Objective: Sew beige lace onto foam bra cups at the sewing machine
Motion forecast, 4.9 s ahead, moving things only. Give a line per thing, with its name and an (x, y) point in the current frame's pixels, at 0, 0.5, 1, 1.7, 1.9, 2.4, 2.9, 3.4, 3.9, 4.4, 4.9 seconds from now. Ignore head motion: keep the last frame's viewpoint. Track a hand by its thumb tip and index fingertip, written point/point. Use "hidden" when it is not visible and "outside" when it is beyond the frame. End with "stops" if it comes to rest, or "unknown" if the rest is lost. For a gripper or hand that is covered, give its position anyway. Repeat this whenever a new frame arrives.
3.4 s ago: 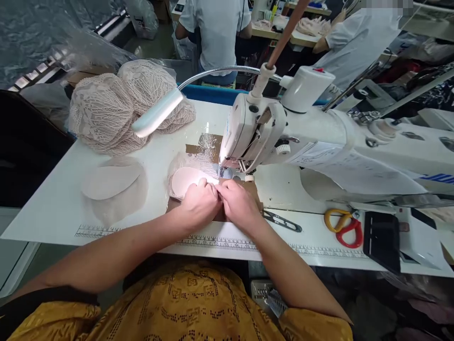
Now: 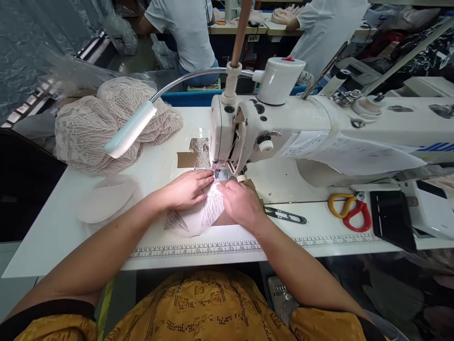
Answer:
beige lace-covered bra cup: (196, 207) (186, 201) (185, 204) (185, 199) (185, 199) (185, 199) (185, 200) (185, 197) (184, 181) stops
left hand: (205, 195)/(214, 179) (209, 201)/(204, 205) (199, 195)/(197, 201) (208, 210)/(215, 206) (206, 209)/(215, 205) (203, 208)/(216, 202) (201, 203)/(214, 194) (201, 197)/(214, 188) (205, 188)/(212, 183) (206, 186)/(204, 190) (207, 192)/(212, 191)
right hand: (227, 193)/(218, 189) (226, 191)/(216, 190) (224, 211)/(215, 208) (227, 218)/(215, 214) (227, 218)/(215, 214) (232, 212)/(218, 203) (231, 211)/(219, 205) (228, 207)/(219, 202) (226, 192)/(216, 189) (225, 192)/(216, 190) (225, 196)/(217, 194)

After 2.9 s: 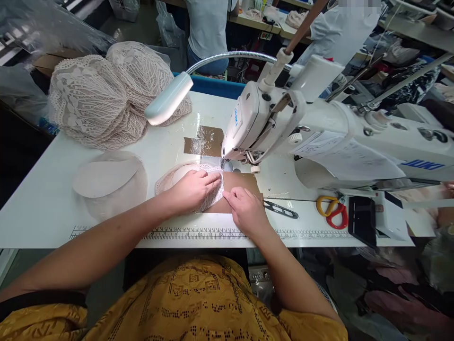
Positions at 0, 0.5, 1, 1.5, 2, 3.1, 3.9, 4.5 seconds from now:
beige lace-covered bra cup: (190, 186) (189, 182) (191, 167) (192, 164) (191, 165) (191, 164) (190, 156) (192, 164)
left hand: (207, 190)/(219, 183) (207, 184)/(219, 177) (212, 176)/(218, 172) (214, 174)/(210, 178) (213, 179)/(217, 180) (211, 179)/(221, 177) (212, 168)/(221, 165) (210, 173)/(210, 168)
right hand: (234, 200)/(222, 194) (231, 196)/(222, 192) (231, 183)/(221, 178) (231, 182)/(221, 179) (230, 186)/(221, 184) (231, 184)/(221, 181) (232, 180)/(220, 174) (233, 180)/(222, 173)

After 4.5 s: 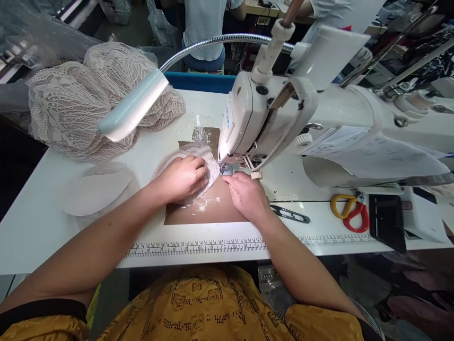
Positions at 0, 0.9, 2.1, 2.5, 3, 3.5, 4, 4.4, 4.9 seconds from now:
beige lace-covered bra cup: (187, 170) (197, 201) (195, 174) (193, 171) stops
left hand: (208, 179)/(207, 173) (214, 192)/(220, 182) (213, 182)/(221, 176) (213, 178)/(220, 173) (213, 192)/(220, 185) (215, 187)/(220, 180) (215, 187)/(215, 183) (211, 194)/(205, 190) (209, 188)/(204, 192)
right hand: (233, 184)/(221, 178) (232, 187)/(220, 182) (230, 185)/(220, 180) (230, 185)/(220, 177) (231, 187)/(219, 179) (231, 187)/(220, 178) (229, 189)/(218, 184) (228, 190)/(220, 187) (225, 193)/(217, 191)

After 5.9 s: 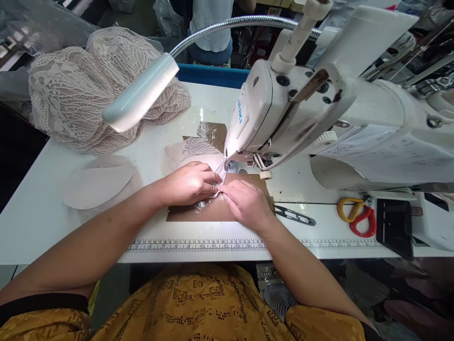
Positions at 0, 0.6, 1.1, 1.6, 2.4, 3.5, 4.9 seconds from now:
beige lace-covered bra cup: (196, 164) (196, 163) (195, 164) (193, 165) (192, 164) (191, 161) (175, 150)
left hand: (217, 195)/(218, 194) (220, 190)/(220, 184) (221, 189)/(225, 183) (221, 184)/(225, 173) (218, 180)/(217, 183) (218, 191)/(222, 185) (195, 156)/(198, 145)
right hand: (227, 193)/(218, 189) (230, 196)/(220, 193) (232, 194)/(223, 194) (235, 188)/(226, 185) (230, 183)/(224, 173) (231, 187)/(223, 182) (233, 184)/(224, 176)

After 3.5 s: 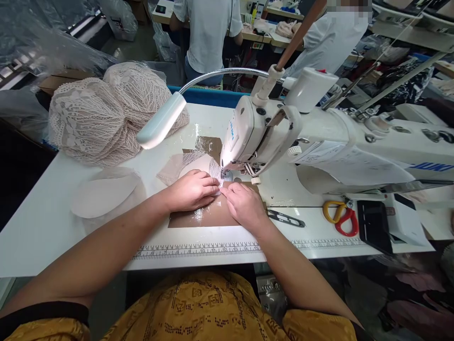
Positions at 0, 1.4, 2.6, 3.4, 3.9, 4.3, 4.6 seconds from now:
beige lace-covered bra cup: (190, 171) (174, 162) (168, 161) stops
beige foam bra cup with mesh and lace: (108, 196) (108, 196) (207, 220) (204, 222) (204, 214) (202, 208) (199, 199)
left hand: (216, 197)/(220, 192) (194, 166)/(197, 157) (207, 194)/(219, 180) (213, 191)/(216, 187) (217, 200)/(220, 181) (216, 197)/(221, 177) (208, 190)/(218, 181)
right hand: (228, 194)/(220, 190) (229, 191)/(221, 185) (221, 206)/(224, 215) (226, 195)/(220, 192) (226, 193)/(221, 184) (227, 191)/(222, 181) (234, 190)/(224, 184)

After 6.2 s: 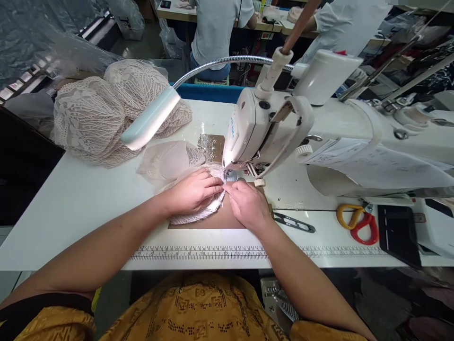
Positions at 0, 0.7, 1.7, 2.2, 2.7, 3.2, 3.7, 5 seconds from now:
beige foam bra cup with mesh and lace: (196, 194) (200, 189) (201, 177) stops
left hand: (217, 197)/(227, 192) (216, 191)/(225, 183) (217, 199)/(220, 185) (214, 187)/(207, 193) (214, 201)/(223, 188) (214, 201)/(222, 186) (210, 198)/(220, 192) (212, 202)/(221, 201)
right hand: (234, 193)/(223, 186) (232, 190)/(224, 182) (232, 191)/(224, 185) (232, 191)/(223, 185) (236, 196)/(224, 185) (236, 194)/(225, 183) (232, 198)/(221, 193) (232, 199)/(222, 199)

